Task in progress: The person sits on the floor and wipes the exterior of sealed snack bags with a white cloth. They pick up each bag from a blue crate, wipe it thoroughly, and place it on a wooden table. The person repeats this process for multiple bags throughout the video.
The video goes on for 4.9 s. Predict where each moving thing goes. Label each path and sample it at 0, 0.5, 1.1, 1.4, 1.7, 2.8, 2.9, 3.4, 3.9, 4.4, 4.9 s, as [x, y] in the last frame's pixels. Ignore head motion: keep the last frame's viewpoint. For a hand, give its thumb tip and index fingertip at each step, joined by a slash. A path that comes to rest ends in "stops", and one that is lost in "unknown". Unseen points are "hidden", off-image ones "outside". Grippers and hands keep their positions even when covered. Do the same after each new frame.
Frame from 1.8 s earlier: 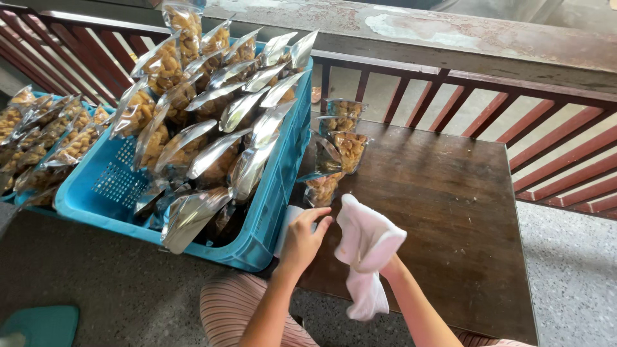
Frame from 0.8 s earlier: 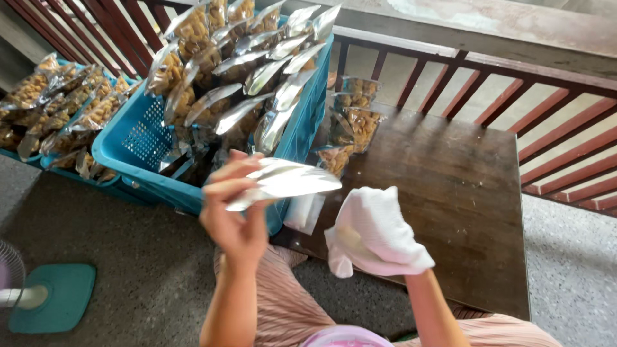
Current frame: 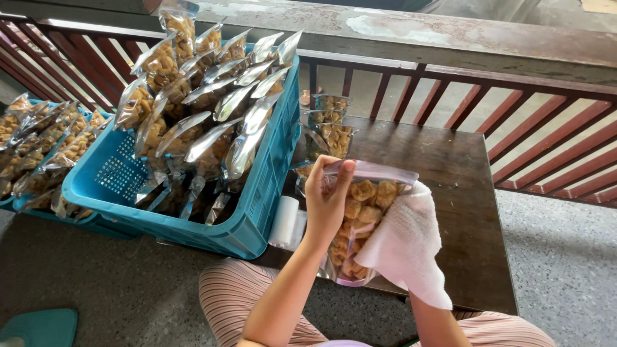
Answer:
white cloth: [410, 241] [414, 225] [408, 224] [415, 226] [407, 227] [388, 224] [388, 222] [399, 226] [389, 256] [362, 240] [387, 221]
silver-backed snack bag: [362, 220] [348, 246] [345, 261] [349, 257] [350, 238] [336, 269] [334, 265] [345, 263] [359, 220] [349, 166] [349, 184]
left hand: [352, 166]/[347, 173] [373, 195]/[361, 187] [357, 199]/[367, 185] [364, 201]/[369, 186] [359, 195]/[369, 193] [355, 204]/[362, 197] [354, 200]/[357, 196] [355, 199]/[363, 198] [336, 155]/[339, 158] [339, 192]/[349, 173] [343, 223]/[349, 192]
right hand: [386, 228]/[389, 203] [385, 228]/[390, 199] [376, 229]/[375, 199] [399, 244]/[393, 227] [382, 227]/[382, 211] [364, 225]/[369, 207] [366, 224]/[370, 206] [376, 226]/[380, 205] [362, 232]/[362, 217] [341, 240]/[349, 214] [350, 210]/[361, 178]

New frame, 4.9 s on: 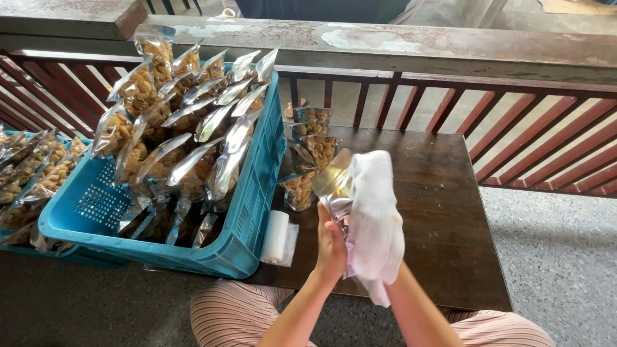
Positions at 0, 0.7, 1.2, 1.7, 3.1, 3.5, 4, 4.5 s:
white cloth: [374, 222] [365, 222] [355, 248] [384, 248] [371, 229] [366, 198] [371, 205] [377, 208]
silver-backed snack bag: [336, 188] [331, 178] [315, 179] [352, 186] [377, 150] [352, 122] [349, 129] [349, 129]
left hand: [332, 226]/[336, 195] [334, 212]/[333, 189] [316, 201]/[294, 187] [315, 186]/[315, 174] [370, 178]/[348, 159] [363, 180]/[352, 166] [370, 177]/[361, 170] [410, 184]/[413, 186]
right hand: [338, 214]/[346, 181] [331, 220]/[339, 190] [333, 234]/[348, 208] [351, 241]/[370, 201] [375, 169]/[379, 155] [349, 139]/[350, 133] [371, 155]/[377, 150] [376, 183]/[373, 177]

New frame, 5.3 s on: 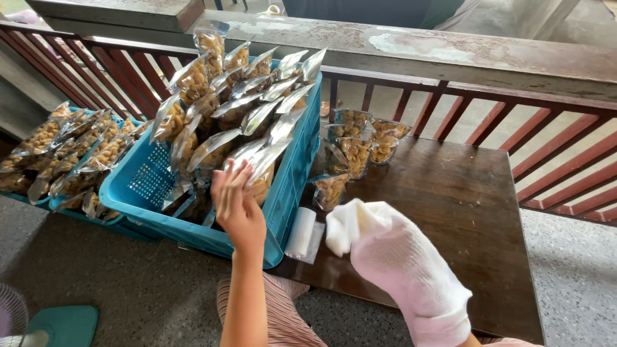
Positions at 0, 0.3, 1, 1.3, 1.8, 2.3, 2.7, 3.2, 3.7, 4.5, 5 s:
white cloth: [400, 260] [421, 245] [454, 285] [469, 285] [454, 261] [451, 272] [440, 263] [467, 264] [444, 259] [474, 266] [422, 284]
silver-backed snack bag: [260, 169] [331, 197] [391, 253] [392, 263] [390, 270] [391, 264] [378, 253] [369, 229] [363, 253] [378, 259] [382, 240]
left hand: [250, 183]/[253, 167] [299, 181]/[305, 171] [408, 209]/[392, 211] [396, 216]/[387, 210] [413, 228]/[408, 215] [389, 225]/[393, 225] [383, 209]/[386, 209] [370, 197]/[373, 194] [376, 205]/[382, 200] [397, 209]/[401, 199] [370, 168]/[379, 172]
right hand: [348, 220]/[342, 225] [361, 205]/[354, 181] [410, 228]/[401, 211] [403, 234]/[400, 217] [414, 219]/[429, 201] [398, 226]/[391, 233] [401, 212]/[387, 209] [434, 230]/[425, 225] [410, 249]/[415, 247] [438, 217]/[427, 216] [399, 254]/[396, 244]

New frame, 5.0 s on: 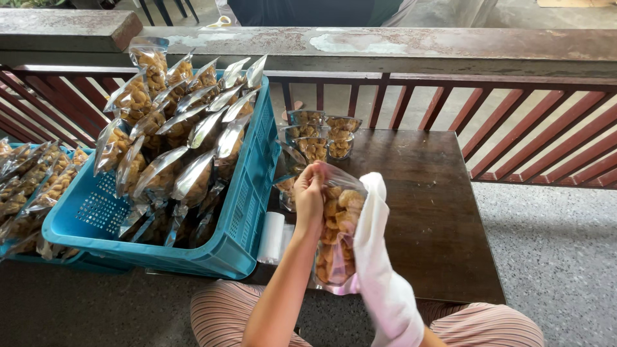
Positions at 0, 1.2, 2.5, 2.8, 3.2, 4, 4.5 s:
white cloth: [381, 265] [383, 259] [377, 255] [378, 274] [422, 200] [363, 167] [333, 191]
silver-backed snack bag: [339, 229] [342, 200] [343, 209] [352, 202] [389, 170] [335, 150] [335, 150]
left hand: [318, 164]/[329, 167] [350, 231]/[347, 189] [335, 235]/[342, 200] [353, 205]/[342, 182] [385, 153]/[389, 145] [319, 125]/[315, 106] [184, 177]/[175, 169]
right hand: [357, 240]/[354, 232] [359, 240]/[363, 222] [354, 252]/[360, 249] [346, 251]/[352, 250] [391, 176]/[398, 180] [359, 141]/[352, 146] [301, 175]/[293, 191]

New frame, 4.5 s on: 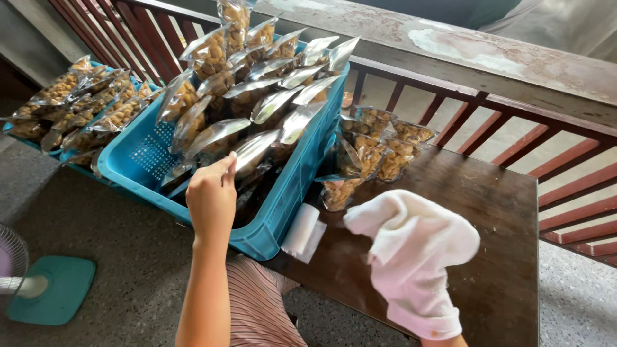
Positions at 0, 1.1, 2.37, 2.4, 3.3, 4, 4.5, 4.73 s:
white cloth: [416, 253] [448, 335] outside outside [457, 341] outside [452, 340] outside
silver-backed snack bag: [255, 154] [388, 278] [386, 294] [389, 295] [368, 312] [373, 322] [354, 320] [355, 289]
left hand: [238, 161]/[231, 149] [406, 245]/[394, 223] [389, 241]/[401, 242] [385, 236]/[398, 238] [413, 272]/[404, 250] [400, 269]/[413, 253] [396, 267]/[406, 260] [381, 244]/[390, 241]
right hand: [380, 218]/[363, 230] [432, 270]/[430, 257] [442, 291]/[446, 268] [441, 294]/[445, 270] [425, 296]/[430, 272] [421, 308]/[414, 281] [402, 297]/[416, 271] [415, 301]/[415, 278]

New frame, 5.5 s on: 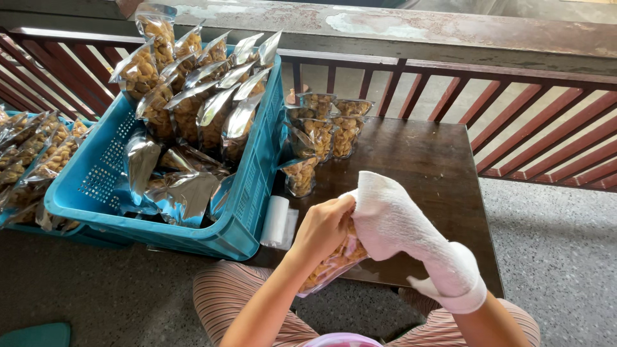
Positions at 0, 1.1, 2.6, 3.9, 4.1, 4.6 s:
white cloth: [410, 236] [411, 250] [381, 230] [381, 259] [391, 264] [369, 239]
silver-backed snack bag: [339, 253] [338, 250] [340, 197] [315, 172] [330, 180] [342, 170]
left hand: [350, 208]/[352, 205] [336, 204]/[340, 206] [331, 232]/[332, 184] [295, 181]/[307, 170] [289, 168]/[309, 158] [311, 192]/[352, 176]
right hand: [368, 233]/[367, 222] [367, 225]/[371, 220] [328, 182]/[340, 158] [337, 210]/[352, 204] [346, 210]/[349, 209] [335, 205]/[338, 200]

